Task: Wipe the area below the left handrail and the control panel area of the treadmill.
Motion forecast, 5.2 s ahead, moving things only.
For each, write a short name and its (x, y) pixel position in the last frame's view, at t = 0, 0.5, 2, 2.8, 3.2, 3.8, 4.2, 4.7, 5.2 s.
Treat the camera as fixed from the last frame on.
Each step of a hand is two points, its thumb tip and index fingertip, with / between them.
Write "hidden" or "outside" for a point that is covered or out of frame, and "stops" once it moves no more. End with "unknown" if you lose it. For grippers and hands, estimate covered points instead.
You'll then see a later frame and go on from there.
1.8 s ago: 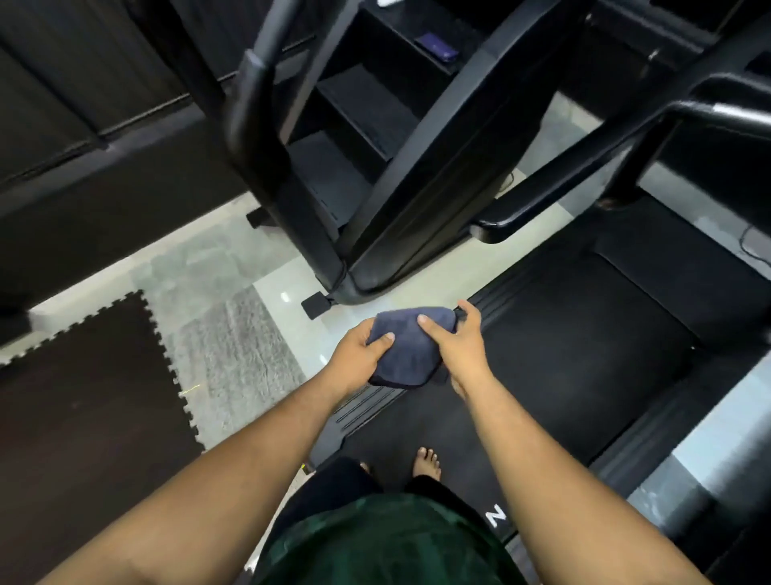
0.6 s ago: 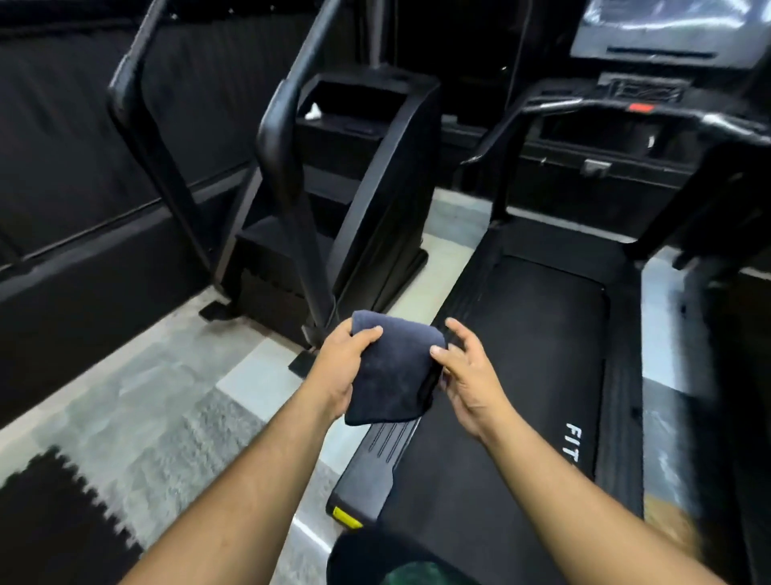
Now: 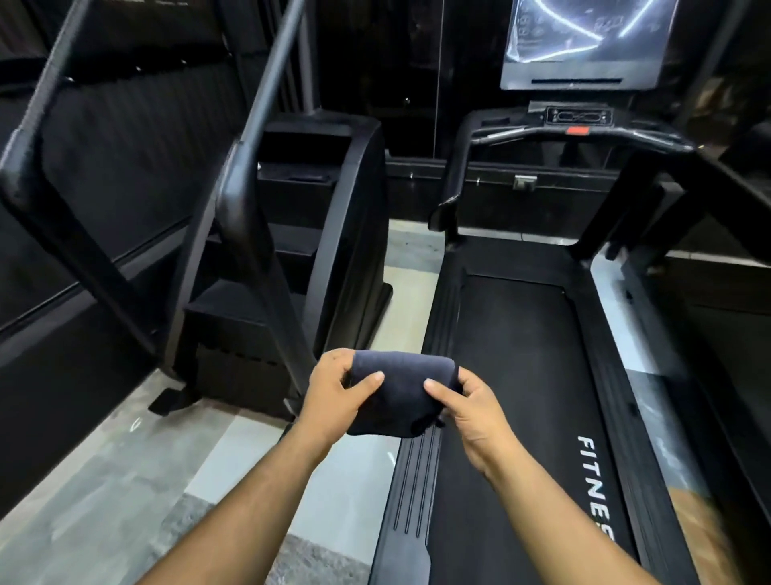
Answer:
dark gray and purple towel: (400, 392) (388, 314) (450, 181) (445, 186) (445, 176) (458, 189) (439, 182) (452, 183) (452, 164)
left hand: (378, 373)/(371, 364) (376, 302)/(368, 283) (445, 159)/(446, 157) (442, 173)/(453, 161) (448, 167)/(457, 155) (446, 166)/(457, 152) (441, 174)/(451, 158) (442, 167)/(452, 152) (449, 160)/(460, 146)
right hand: (427, 383)/(429, 371) (407, 310)/(432, 286) (430, 189)/(444, 166) (427, 196)/(436, 179) (429, 194)/(437, 175) (424, 205)/(428, 197) (425, 195)/(430, 177) (430, 201)/(433, 189) (436, 176)/(441, 161)

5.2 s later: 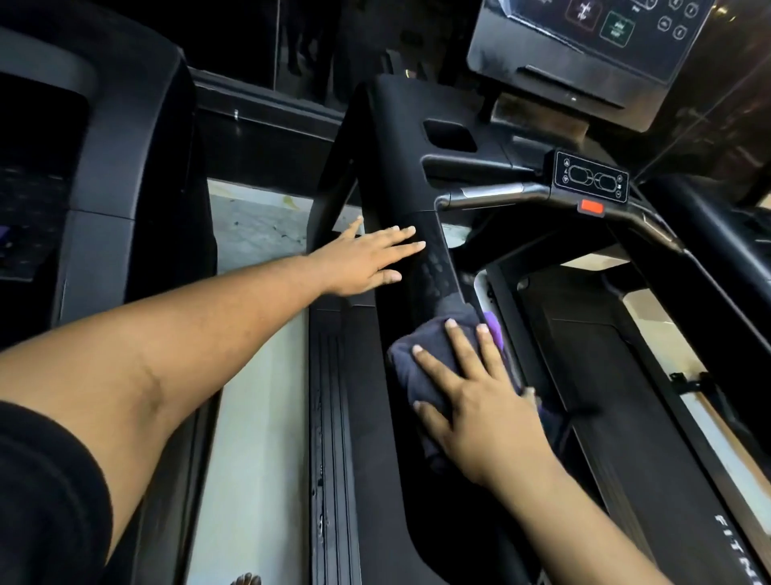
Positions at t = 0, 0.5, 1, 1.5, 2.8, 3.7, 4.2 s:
dark gray and purple towel: (458, 374) (450, 358) (447, 340) (436, 320) (442, 269) (413, 227) (415, 195)
left hand: (395, 273)/(417, 240) (392, 274)/(415, 239) (387, 243)/(404, 207) (390, 231)/(405, 198) (386, 188)/(405, 160) (375, 183)/(392, 154) (367, 160)/(381, 136)
right hand: (417, 403)/(417, 342) (416, 399)/(422, 337) (408, 372)/(402, 321) (370, 349)/(364, 314) (393, 289)/(390, 266) (380, 250)/(386, 221) (382, 200)/(386, 166)

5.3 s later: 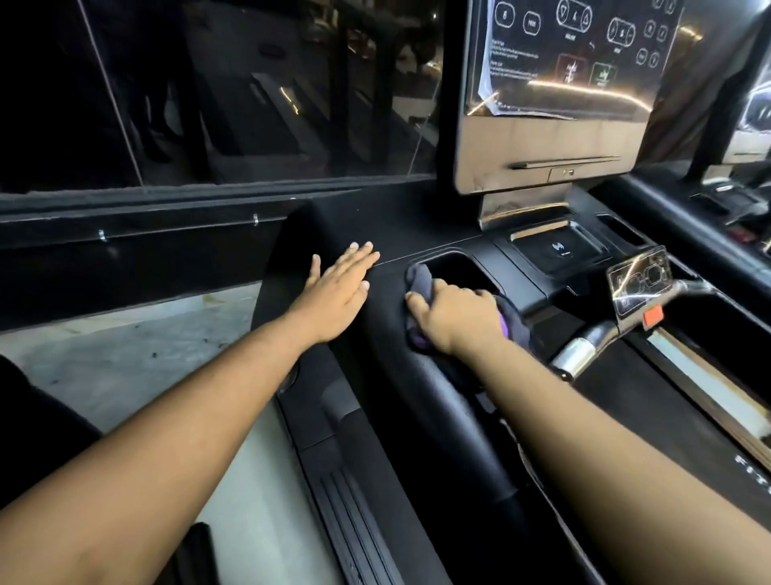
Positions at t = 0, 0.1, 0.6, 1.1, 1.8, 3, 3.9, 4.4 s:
dark gray and purple towel: (464, 320) (457, 333) (442, 340) (438, 357) (434, 326) (502, 499) outside outside
left hand: (362, 281)/(374, 250) (360, 282)/(372, 250) (365, 276)/(378, 244) (361, 276)/(372, 244) (356, 283)/(366, 248) (402, 420)/(396, 369) (472, 537)/(468, 473) outside
right hand: (411, 295)/(433, 298) (404, 324)/(429, 293) (383, 374)/(394, 312) (398, 378)/(394, 315) (385, 335)/(391, 276) (453, 564)/(425, 482) outside outside

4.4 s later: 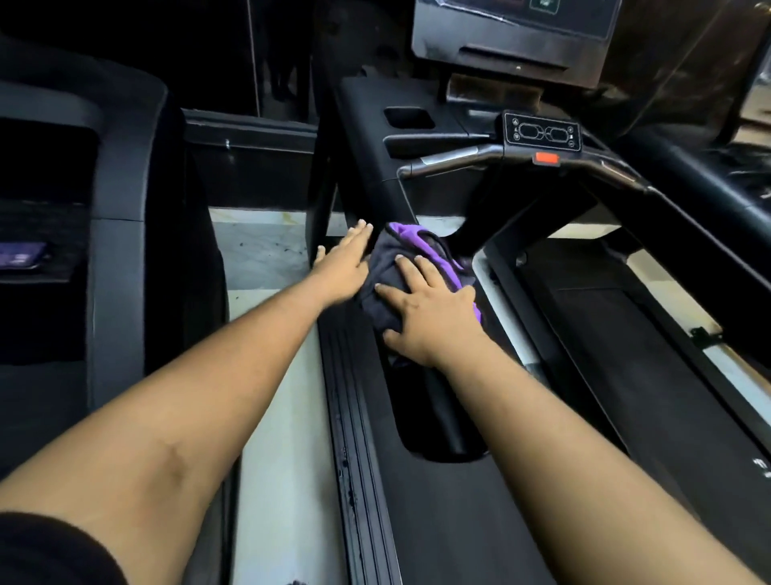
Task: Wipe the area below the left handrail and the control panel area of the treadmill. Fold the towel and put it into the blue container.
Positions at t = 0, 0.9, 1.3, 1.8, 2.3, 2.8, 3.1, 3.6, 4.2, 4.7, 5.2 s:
dark gray and purple towel: (416, 283) (507, 542) outside outside hidden hidden hidden hidden hidden hidden hidden
left hand: (363, 257)/(369, 223) (460, 535)/(459, 515) outside outside unknown
right hand: (385, 329)/(380, 282) outside outside outside unknown

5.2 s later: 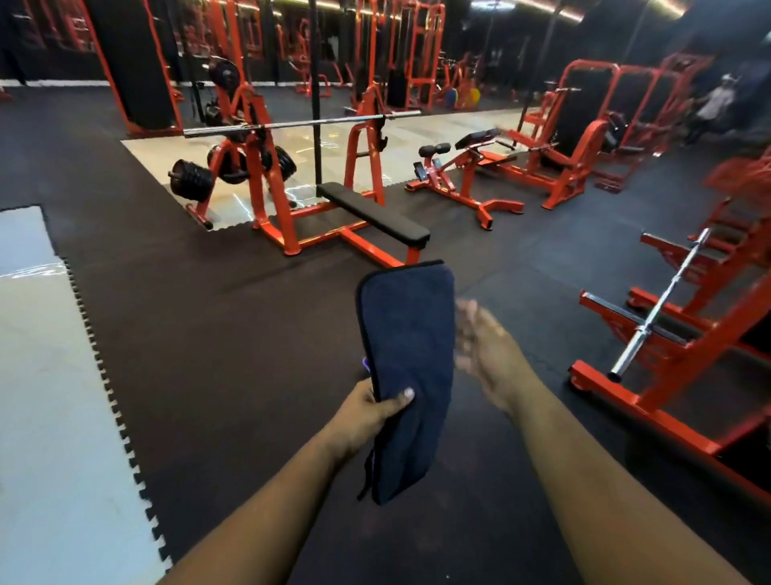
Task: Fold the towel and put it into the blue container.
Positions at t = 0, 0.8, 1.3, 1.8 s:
dark gray and purple towel: (407, 368) (430, 331) (420, 305) (411, 300)
left hand: (413, 391)/(418, 381) (422, 332)/(413, 309) (408, 311)/(406, 311) (402, 305)/(402, 304)
right hand: (466, 302)/(443, 309) (445, 335)/(449, 320) (435, 302)/(434, 302) (427, 304)/(424, 303)

